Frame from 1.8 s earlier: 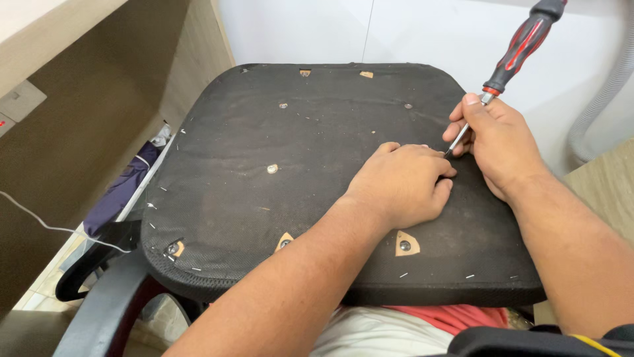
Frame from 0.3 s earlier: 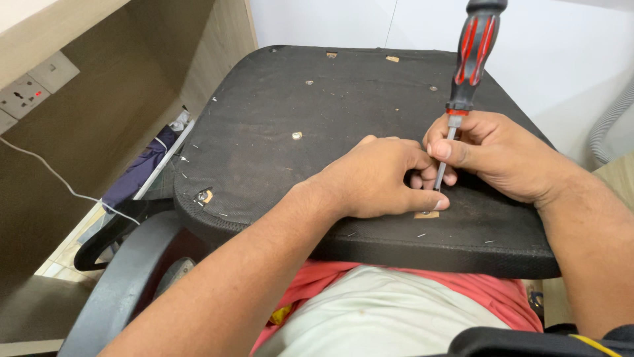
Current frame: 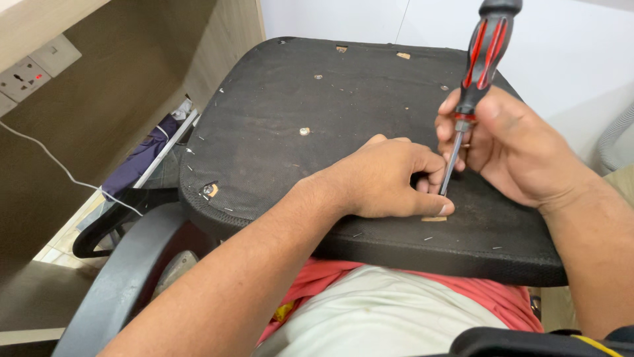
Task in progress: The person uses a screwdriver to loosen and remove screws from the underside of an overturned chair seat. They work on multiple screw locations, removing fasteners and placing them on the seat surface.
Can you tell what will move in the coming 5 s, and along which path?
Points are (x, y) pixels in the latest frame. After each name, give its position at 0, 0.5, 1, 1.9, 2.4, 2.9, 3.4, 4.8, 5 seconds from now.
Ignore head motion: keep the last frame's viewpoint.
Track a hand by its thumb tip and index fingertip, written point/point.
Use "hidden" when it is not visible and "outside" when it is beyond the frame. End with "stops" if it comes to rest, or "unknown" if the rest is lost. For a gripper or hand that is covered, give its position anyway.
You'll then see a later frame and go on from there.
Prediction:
red and black screwdriver: (470, 97) (486, 102) (486, 102) (477, 109) (481, 107) (483, 107) (490, 109) (475, 106) (472, 108)
left hand: (449, 213)/(415, 203) (447, 221)/(426, 208) (449, 226)/(423, 208) (450, 215)/(438, 202) (458, 209)/(465, 194) (467, 197)/(462, 193) (468, 205)/(462, 197) (452, 223)/(429, 204) (456, 235)/(445, 217)
right hand: (492, 103)/(452, 114) (504, 105)/(457, 118) (491, 104)/(453, 107) (480, 116)/(442, 142) (474, 114)/(440, 138) (473, 114)/(433, 132) (479, 107)/(433, 132) (489, 103)/(447, 136) (475, 116)/(443, 135)

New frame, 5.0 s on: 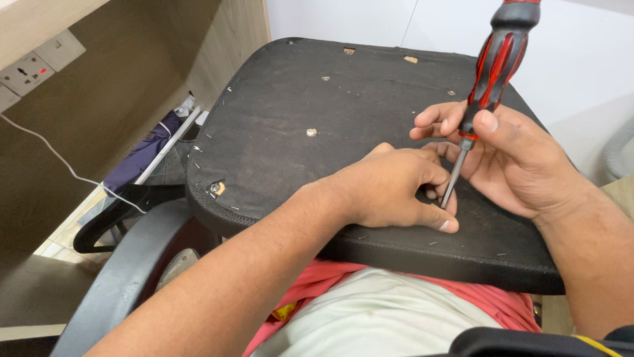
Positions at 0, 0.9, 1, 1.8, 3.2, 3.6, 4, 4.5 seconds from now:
red and black screwdriver: (479, 107) (549, 111) (549, 105) (524, 109) (507, 104) (513, 109) (505, 102) (542, 108)
left hand: (460, 235)/(449, 217) (447, 229)/(442, 217) (449, 227)/(439, 218) (462, 223)/(436, 215) (467, 209)/(459, 193) (453, 226)/(460, 206) (456, 221)/(448, 202) (460, 226)/(427, 209)
right hand: (483, 115)/(450, 134) (514, 98)/(484, 119) (511, 103)/(485, 119) (475, 131)/(454, 134) (551, 75)/(476, 133) (560, 79)/(494, 155) (565, 79)/(489, 136) (530, 96)/(491, 147)

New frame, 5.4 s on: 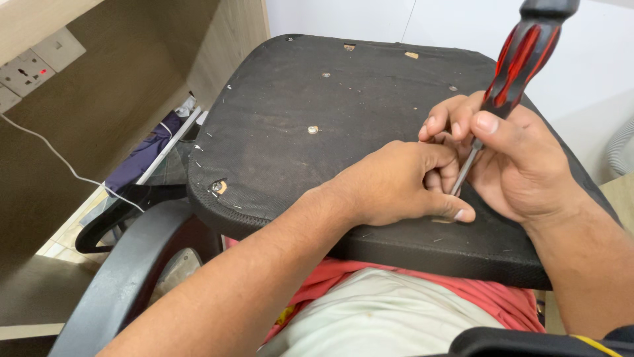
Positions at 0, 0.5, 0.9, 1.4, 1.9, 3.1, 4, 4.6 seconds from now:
red and black screwdriver: (500, 102) (518, 106) (524, 107) (509, 106) (498, 101) (506, 107) (533, 95) (500, 105)
left hand: (463, 220)/(436, 206) (467, 214)/(462, 196) (469, 201)/(466, 203) (470, 196)/(480, 189) (475, 185)/(487, 178) (485, 205)/(476, 194) (465, 222)/(426, 208) (460, 213)/(442, 210)
right hand: (485, 117)/(464, 144) (488, 117)/(471, 150) (484, 125)/(460, 144) (477, 118)/(450, 136) (477, 118)/(448, 142) (491, 106)/(448, 135) (515, 76)/(502, 112) (482, 80)/(484, 123)

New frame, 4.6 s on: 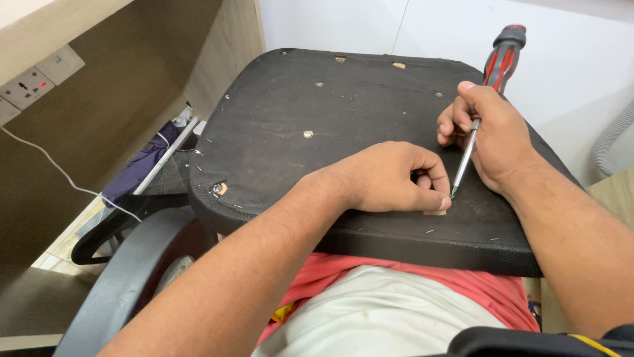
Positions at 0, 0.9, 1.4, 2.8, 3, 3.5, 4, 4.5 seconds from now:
red and black screwdriver: (484, 106) (413, 123) (431, 115) (448, 105) (451, 104) (459, 102) (470, 97) (462, 101)
left hand: (449, 208)/(433, 206) (434, 218)/(429, 202) (445, 211)/(431, 205) (453, 213)/(406, 205) (440, 214)/(417, 208) (438, 222)/(417, 213) (439, 216)/(411, 209) (437, 212)/(422, 206)
right hand: (467, 83)/(470, 123) (392, 114)/(380, 139) (414, 99)/(403, 128) (436, 82)/(433, 127) (444, 78)/(438, 125) (447, 79)/(444, 128) (450, 86)/(445, 135) (442, 101)/(429, 142)

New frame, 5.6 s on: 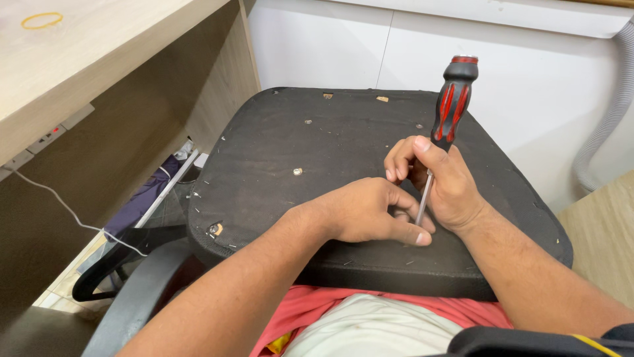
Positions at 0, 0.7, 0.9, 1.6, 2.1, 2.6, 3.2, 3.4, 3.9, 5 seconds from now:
red and black screwdriver: (442, 142) (446, 145) (450, 141) (456, 139) (445, 140) (451, 138) (451, 140) (463, 137) (464, 136) (450, 138)
small dark metal screw: hidden (407, 243) (407, 240) (408, 229) (417, 231) hidden hidden hidden hidden hidden
left hand: (427, 245)/(417, 239) (423, 250)/(396, 238) (421, 248)/(401, 243) (417, 252)/(416, 240) (418, 248)/(408, 240) (426, 250)/(396, 237) (419, 244)/(417, 237) (416, 246)/(392, 235) (419, 246)/(405, 230) (422, 249)/(416, 242)
right hand: (421, 138)/(405, 175) (424, 137)/(410, 173) (426, 136)/(413, 173) (432, 133)/(418, 167) (421, 135)/(413, 170) (426, 130)/(418, 164) (415, 151)/(424, 182) (429, 145)/(440, 175) (429, 145)/(440, 175) (419, 144)/(421, 172)

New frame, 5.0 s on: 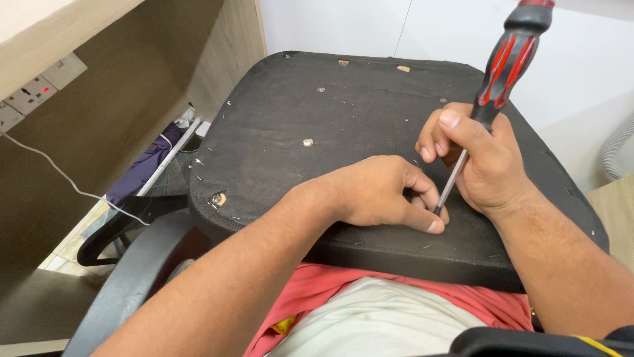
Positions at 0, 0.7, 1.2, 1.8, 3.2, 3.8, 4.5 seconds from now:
red and black screwdriver: (485, 109) (489, 108) (488, 108) (492, 106) (498, 106) (499, 106) (511, 108)
left hand: (445, 233)/(437, 225) (445, 231)/(424, 226) (440, 235)/(425, 222) (448, 231)/(446, 224) (449, 228)/(416, 218) (453, 222)/(413, 219) (461, 211)/(431, 198)
right hand: (448, 115)/(447, 149) (450, 110)/(448, 145) (448, 108)/(448, 145) (450, 110)/(450, 147) (453, 107)/(450, 145) (450, 110)/(451, 144) (467, 106)/(463, 140)

